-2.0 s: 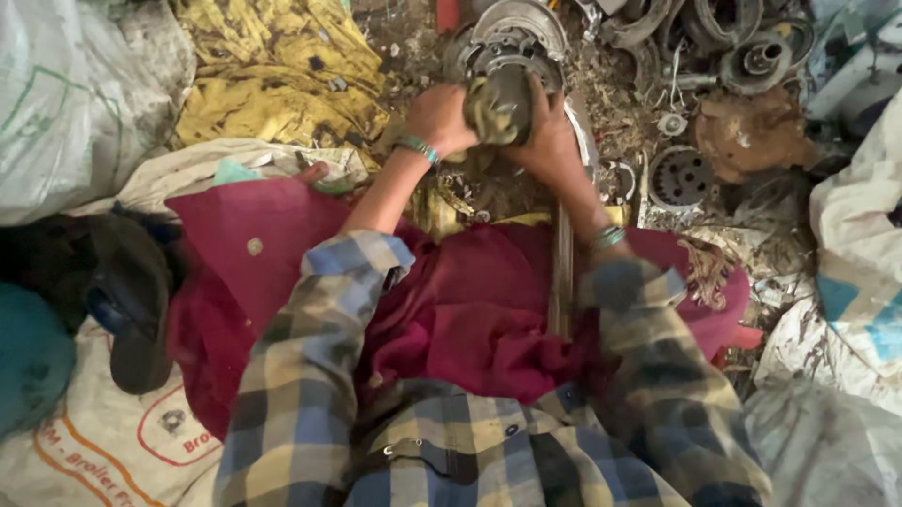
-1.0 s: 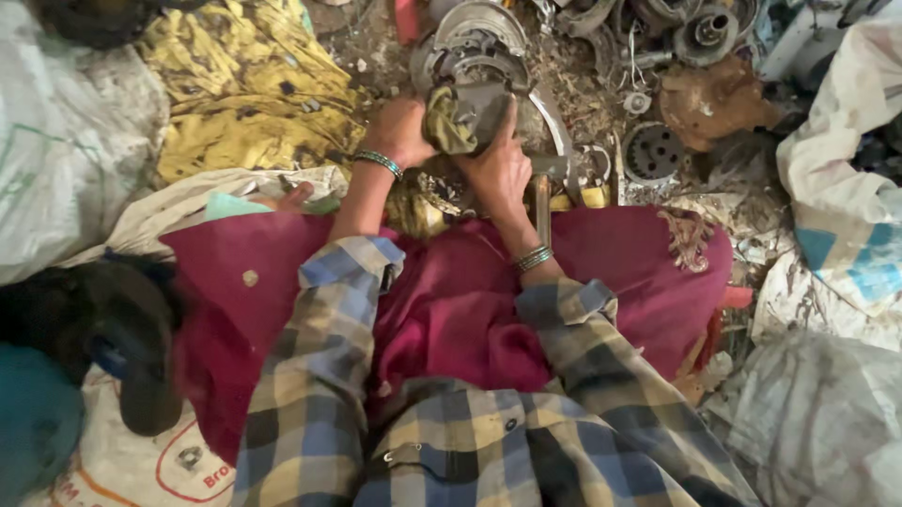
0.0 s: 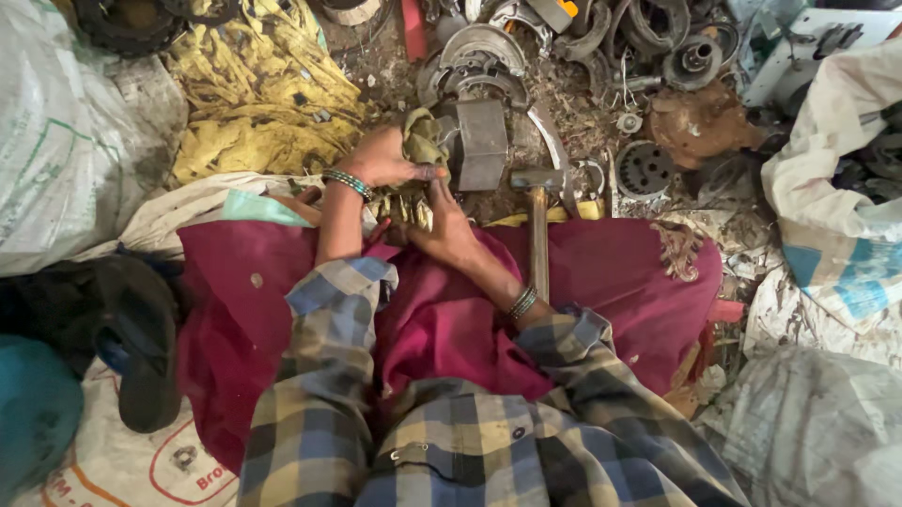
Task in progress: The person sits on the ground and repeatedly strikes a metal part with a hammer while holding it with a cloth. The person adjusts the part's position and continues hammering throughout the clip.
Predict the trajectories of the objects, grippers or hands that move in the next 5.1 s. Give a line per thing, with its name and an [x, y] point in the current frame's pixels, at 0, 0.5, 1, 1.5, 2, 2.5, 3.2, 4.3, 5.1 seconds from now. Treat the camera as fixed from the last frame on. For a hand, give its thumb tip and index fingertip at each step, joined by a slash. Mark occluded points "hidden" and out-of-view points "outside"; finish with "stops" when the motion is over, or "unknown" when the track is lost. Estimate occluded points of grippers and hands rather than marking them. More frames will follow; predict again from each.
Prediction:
wooden-handled hammer: [538, 234] [538, 234] [537, 236] [537, 222] [480, 197] [775, 223] [719, 193] [544, 194] [549, 157]
olive cloth wrapped around a metal part: [424, 138] [434, 133] [434, 137] [443, 139] [449, 141] [451, 136] [449, 136] [450, 149] [443, 131]
left hand: [437, 181]/[406, 157] [438, 164]/[420, 134] [435, 170]/[414, 140] [436, 166]/[422, 150] [434, 153]/[432, 152] [431, 159]/[429, 147] stops
right hand: [407, 227]/[431, 173] [481, 238]/[486, 199] [545, 237]/[531, 244] [527, 253]/[541, 237] [497, 220]/[525, 195] [720, 208]/[708, 155] [646, 197]/[694, 152] [539, 203]/[547, 201] [568, 178]/[574, 192]

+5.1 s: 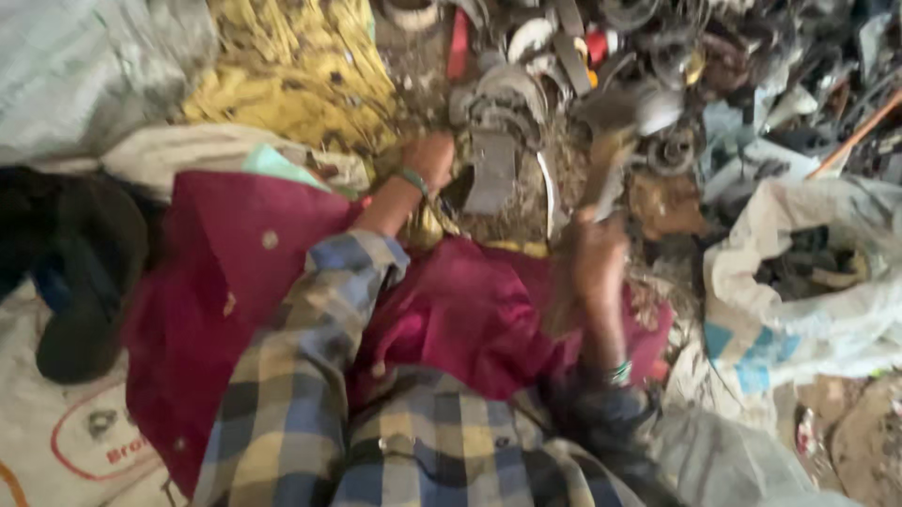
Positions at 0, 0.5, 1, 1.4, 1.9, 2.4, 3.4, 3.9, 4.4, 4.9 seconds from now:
wooden-handled hammer: [603, 190] [512, 203] [792, 229] [607, 178] [518, 189] [787, 217] [512, 186] [741, 183] [798, 192] [583, 182]
right hand: [585, 219]/[580, 234] [514, 235]/[524, 237] [710, 208]/[742, 191] [589, 209]/[587, 217] [526, 232]/[527, 217] [617, 211]/[635, 200] [514, 221]/[524, 227] [590, 198]/[630, 191] [797, 212]/[786, 189] [572, 216]/[579, 224]

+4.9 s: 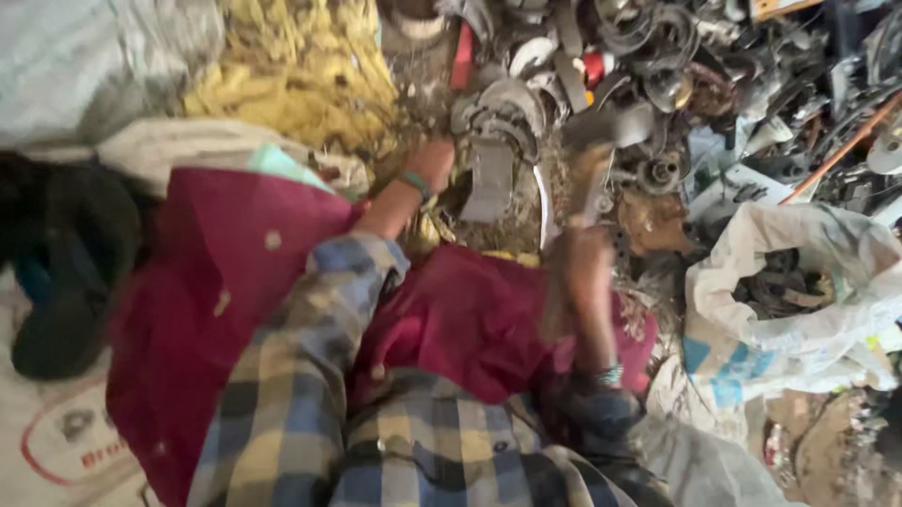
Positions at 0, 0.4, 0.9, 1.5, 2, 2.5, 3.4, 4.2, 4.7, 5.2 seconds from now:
wooden-handled hammer: [586, 197] [715, 199] [788, 212] [697, 174] [540, 203] [794, 242] [534, 201] [538, 205] [740, 210] [802, 235]
right hand: [574, 230]/[579, 238] [603, 215]/[617, 205] [745, 217]/[746, 211] [657, 214]/[654, 214] [523, 241]/[525, 241] [684, 216]/[691, 211] [521, 236]/[531, 236] [532, 235]/[541, 235] [659, 223]/[666, 213] [828, 258]/[788, 225]

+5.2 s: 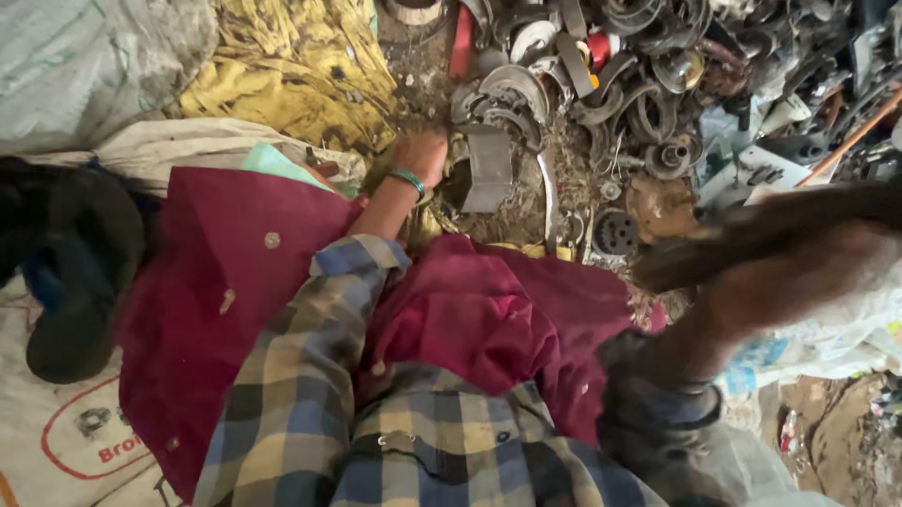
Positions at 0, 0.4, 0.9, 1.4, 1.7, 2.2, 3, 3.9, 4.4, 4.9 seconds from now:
wooden-handled hammer: [803, 228] [713, 203] [547, 210] [559, 209] [540, 259] [550, 259] stops
hexagonal iron weight block: [485, 169] [485, 169] [485, 169] [485, 169] [485, 169] [485, 169] [496, 189] [501, 159] [517, 163] [521, 162]
olive cloth wrapped around a metal part: [454, 149] [458, 150] [453, 156] [451, 160] [453, 153] [416, 124] [399, 125] [378, 98] stops
left hand: [432, 158]/[436, 148] [436, 168]/[438, 157] [436, 173]/[437, 151] [436, 182]/[433, 165] [437, 163]/[436, 148] [395, 106]/[396, 103] [380, 91]/[375, 71] [451, 145]/[452, 145] [461, 188]/[457, 153] [450, 198]/[447, 177]
right hand: [838, 245]/[796, 211] [666, 263]/[645, 246] [519, 252]/[540, 239] [525, 246]/[543, 235] [530, 269]/[525, 277] [501, 210]/[538, 170] [480, 206]/[534, 174] [496, 136]/[515, 111] [532, 149]/[541, 129] [537, 146]/[544, 128]

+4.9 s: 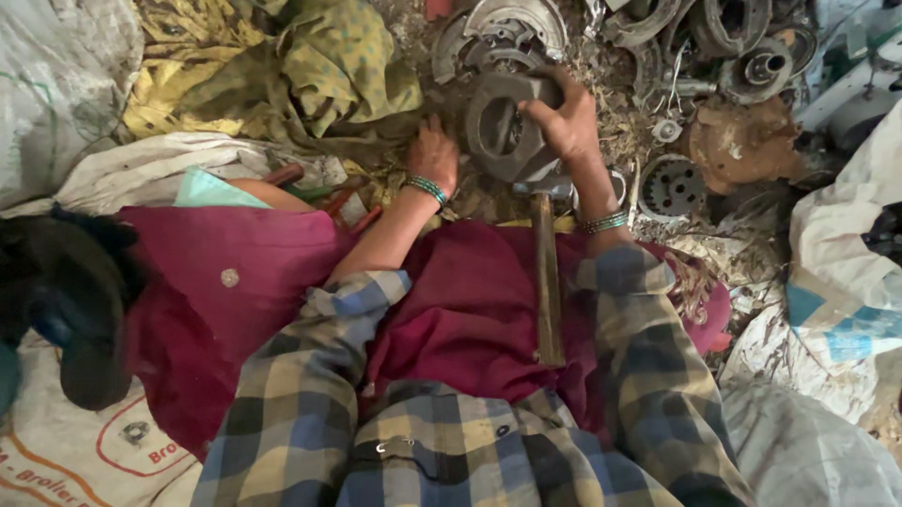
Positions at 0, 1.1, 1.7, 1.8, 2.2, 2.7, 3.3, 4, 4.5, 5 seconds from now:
hexagonal iron weight block: [512, 127] [511, 124] [509, 126] [510, 125] [508, 128] [507, 130] [480, 140] [483, 164] [476, 142] [470, 150]
left hand: [447, 171]/[441, 145] [478, 201]/[473, 202] [437, 155]/[437, 160] [443, 149]/[442, 154] [451, 150]/[448, 148] [440, 131]/[438, 139] [444, 137]/[441, 141] [452, 141]/[455, 140] [452, 128]/[454, 128] [454, 124]/[453, 127]
right hand: [526, 106]/[538, 74] [520, 100]/[532, 65] [518, 106]/[533, 70] [520, 104]/[532, 70] [521, 105]/[533, 70] [519, 109]/[533, 73] [477, 129]/[511, 87] [496, 173]/[535, 135] [485, 127]/[521, 91] [485, 122]/[531, 76]

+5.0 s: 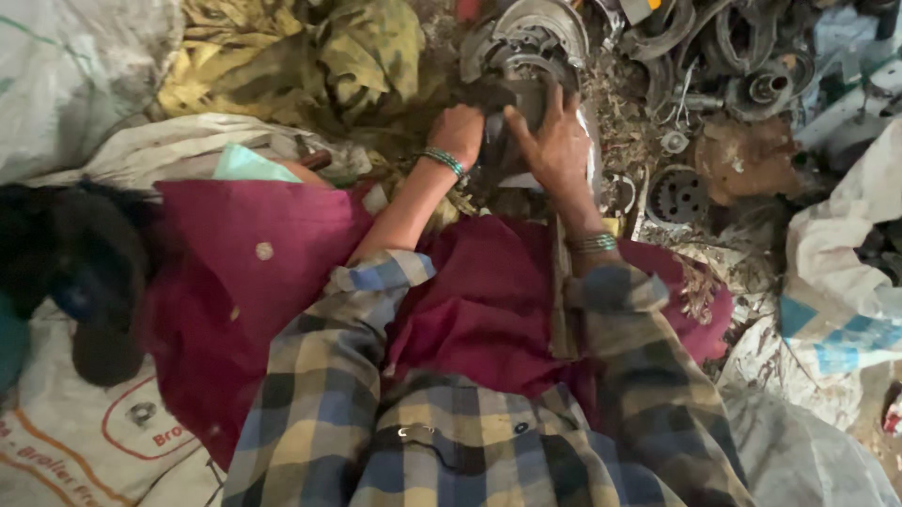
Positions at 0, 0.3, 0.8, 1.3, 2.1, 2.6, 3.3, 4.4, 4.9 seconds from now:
hexagonal iron weight block: [510, 134] [553, 173] stops
olive cloth wrapped around a metal part: [361, 56] [361, 56] [373, 41] [371, 24] [465, 152] [476, 146] [488, 149] [518, 168] [485, 121]
left hand: [475, 119]/[473, 121] [380, 32]/[335, 25] [375, 46]/[311, 14] [377, 27]/outside [455, 185]/[453, 80] [433, 238]/[411, 77] [506, 157]/[480, 77] [505, 209]/[524, 115] [470, 136]/[466, 82]
right hand: [509, 116]/[558, 74] [542, 195]/[591, 138] [601, 281]/[617, 247] [598, 310]/[611, 274] [450, 207]/[522, 128] [494, 191]/[510, 162] [486, 191]/[512, 146] [524, 173]/[525, 148] [572, 240]/[589, 220]

